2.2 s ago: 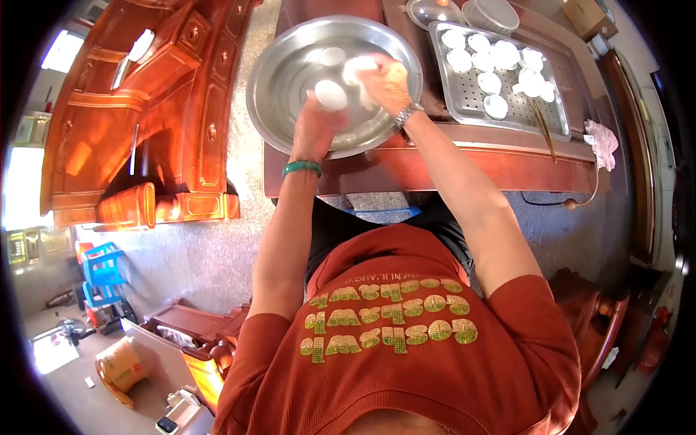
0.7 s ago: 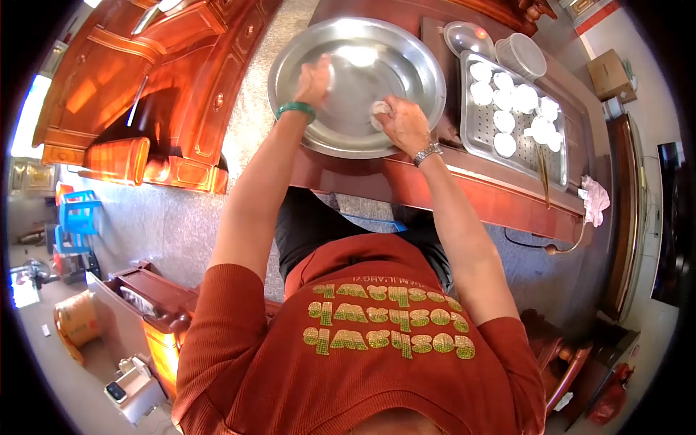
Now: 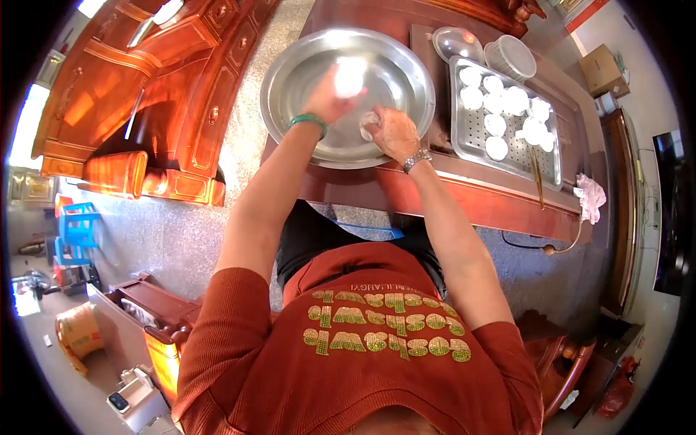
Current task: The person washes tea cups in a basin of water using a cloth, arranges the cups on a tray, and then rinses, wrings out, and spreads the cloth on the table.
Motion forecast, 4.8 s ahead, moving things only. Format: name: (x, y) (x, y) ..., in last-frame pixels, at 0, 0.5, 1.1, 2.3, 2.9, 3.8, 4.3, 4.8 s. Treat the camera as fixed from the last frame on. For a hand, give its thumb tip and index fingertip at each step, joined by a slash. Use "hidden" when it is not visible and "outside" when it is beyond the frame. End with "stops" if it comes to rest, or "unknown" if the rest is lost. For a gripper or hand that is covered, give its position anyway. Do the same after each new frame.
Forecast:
white cloth: (369, 125) (368, 126) (372, 127) (372, 127) (372, 127) (352, 128) (361, 135) (339, 108)
small white tea cup: (349, 79) (348, 65) (364, 79) (475, 114) (472, 123) stops
small white tea cup: (355, 68) (355, 68) (355, 68) (355, 68) (355, 68) (338, 79) (327, 115) (327, 118)
left hand: (353, 88)/(354, 70) (352, 62)/(346, 52) (347, 70)/(365, 69) (350, 128)/(346, 117) (352, 131)/(350, 126) (342, 96)/(340, 93) (334, 117)/(337, 121) (340, 116)/(347, 117)
right hand: (369, 124)/(376, 117) (369, 126)/(376, 116) (390, 98)/(398, 71) (466, 110)/(482, 103) (429, 93)/(435, 83) (364, 138)/(364, 123) (376, 123)/(372, 119) (349, 100)/(344, 93)

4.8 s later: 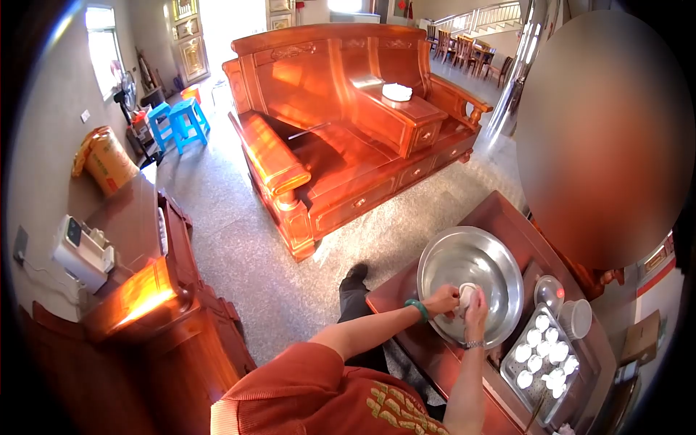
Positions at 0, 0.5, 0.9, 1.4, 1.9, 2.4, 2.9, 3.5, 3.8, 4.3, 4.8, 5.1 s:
white cloth: (468, 297) (468, 292) (472, 296) (474, 297) (478, 300) (476, 290) (476, 293) (473, 303) (485, 293) (470, 310) (479, 294) (479, 292)
small white tea cup: (459, 298) (465, 302) (470, 305) (478, 310) (474, 311) (469, 301) (465, 299) (472, 315) (472, 307) (473, 294) (468, 301) (468, 299)
left hand: (462, 301)/(464, 304) (461, 304)/(460, 305) (465, 308)/(466, 310) (470, 311)/(470, 315) (468, 309)/(468, 311) (460, 289)/(463, 292) (456, 285)/(460, 288) (466, 302)/(468, 305) (455, 292)/(462, 291) (463, 288)/(470, 287) (461, 305)/(468, 303) (465, 306)/(470, 303)

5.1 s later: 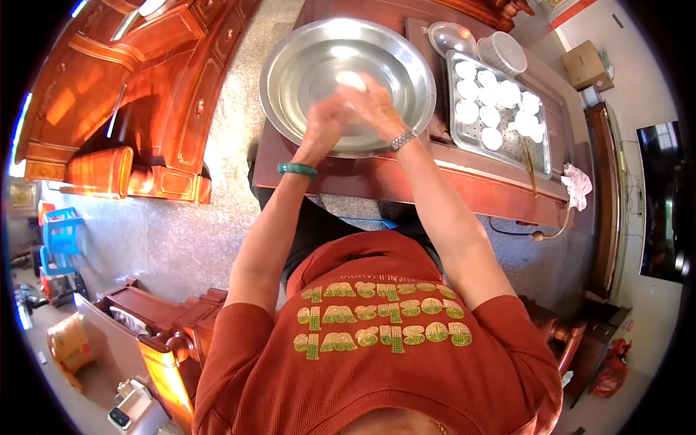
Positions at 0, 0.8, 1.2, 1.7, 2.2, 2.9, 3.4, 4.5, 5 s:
white cloth: (350, 83) (349, 96) (346, 97) (349, 94) (368, 109) (335, 97) (339, 92) (354, 110) (345, 100)
small white tea cup: (345, 100) (337, 96) (339, 99) (340, 103) (332, 95) (329, 98) hidden hidden hidden
left hand: (350, 109)/(355, 101) (342, 94)/(346, 88) (332, 86)/(348, 88) (330, 85)/(345, 90) (311, 82)/(338, 91) (318, 85)/(341, 97) (322, 86)/(341, 95) (331, 88)/(344, 88) (329, 88)/(346, 99)
right hand: (342, 89)/(347, 80) (355, 93)/(346, 80) (345, 99)/(341, 92) (346, 93)/(344, 89) (370, 115)/(368, 104) (345, 97)/(340, 87) (338, 94)/(345, 90) (339, 92)/(344, 103) (342, 98)/(342, 94)

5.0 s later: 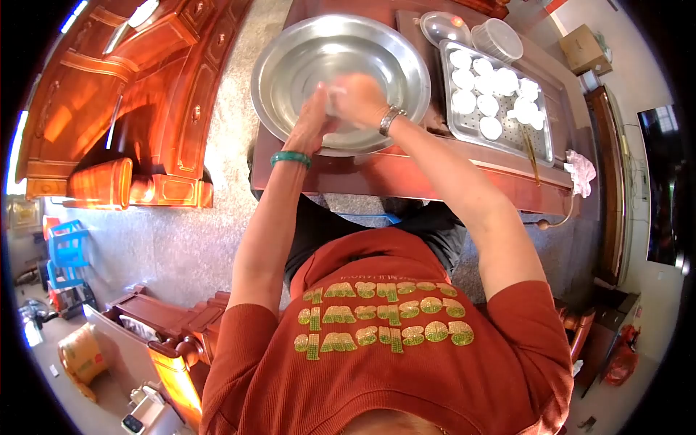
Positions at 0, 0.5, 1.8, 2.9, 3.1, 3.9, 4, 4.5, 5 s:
white cloth: (337, 98) (337, 103) (365, 122) (356, 119) (354, 120) (349, 118) (348, 117) (358, 107) (354, 94)
small white tea cup: hidden hidden (387, 48) (325, 78) (342, 78) (342, 44) (341, 42) (336, 62) (360, 91)
left hand: (320, 87)/(338, 97) (331, 88)/(343, 89) (400, 67)/(397, 43) (329, 64)/(330, 78) (331, 62)/(344, 72) (347, 30)/(340, 31) (348, 29)/(341, 32) (329, 38)/(337, 46) (354, 80)/(367, 83)
right hand: (334, 96)/(334, 91) (337, 95)/(339, 97) (367, 115)/(370, 114) (368, 112)/(372, 109) (365, 115)/(369, 108) (367, 115)/(370, 111) (367, 115)/(369, 112) (368, 107)/(375, 96) (366, 105)/(370, 81)

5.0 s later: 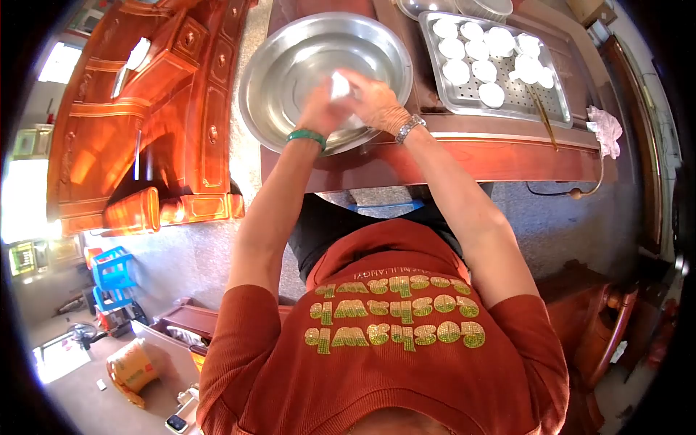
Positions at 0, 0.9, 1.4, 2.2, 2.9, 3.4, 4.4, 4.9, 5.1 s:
white cloth: (341, 89) (353, 111) stops
small white tea cup: (338, 87) (345, 77) (346, 88) hidden hidden hidden (475, 97) (469, 96) (466, 95)
left hand: (328, 78)/(343, 77) (323, 79)/(337, 76) (328, 87)/(336, 82) (312, 127)/(307, 122) (313, 125)/(307, 122) stops
right hand: (340, 100)/(341, 75) (347, 90)/(349, 76) (344, 103)/(349, 75) (359, 81)/(358, 57) (320, 86)/(323, 77) (312, 67)/(316, 82) (471, 105)/(481, 87) (454, 100)/(478, 89) (448, 97)/(479, 92)

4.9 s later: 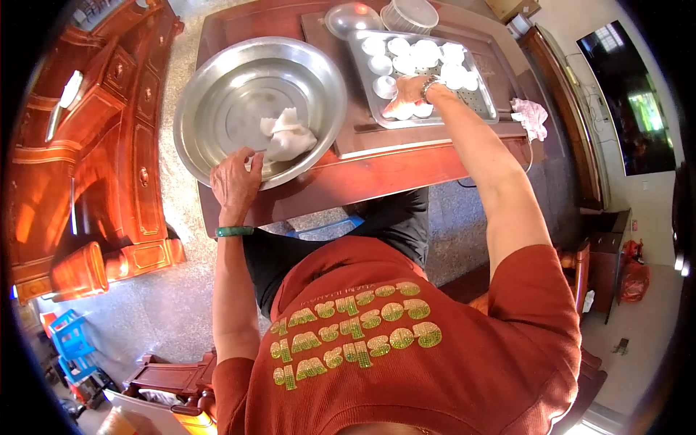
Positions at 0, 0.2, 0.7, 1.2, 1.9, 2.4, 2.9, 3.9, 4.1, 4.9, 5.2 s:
right hand: (387, 116)/(408, 102) (382, 114)/(411, 105) (377, 98)/(404, 99) (393, 102)/(404, 101) (396, 102)/(397, 89) (384, 86)/(382, 69) (386, 75)/(393, 72) (381, 67)/(385, 55) (369, 61)/(385, 55) (414, 56)/(409, 49) (428, 81)/(428, 81)

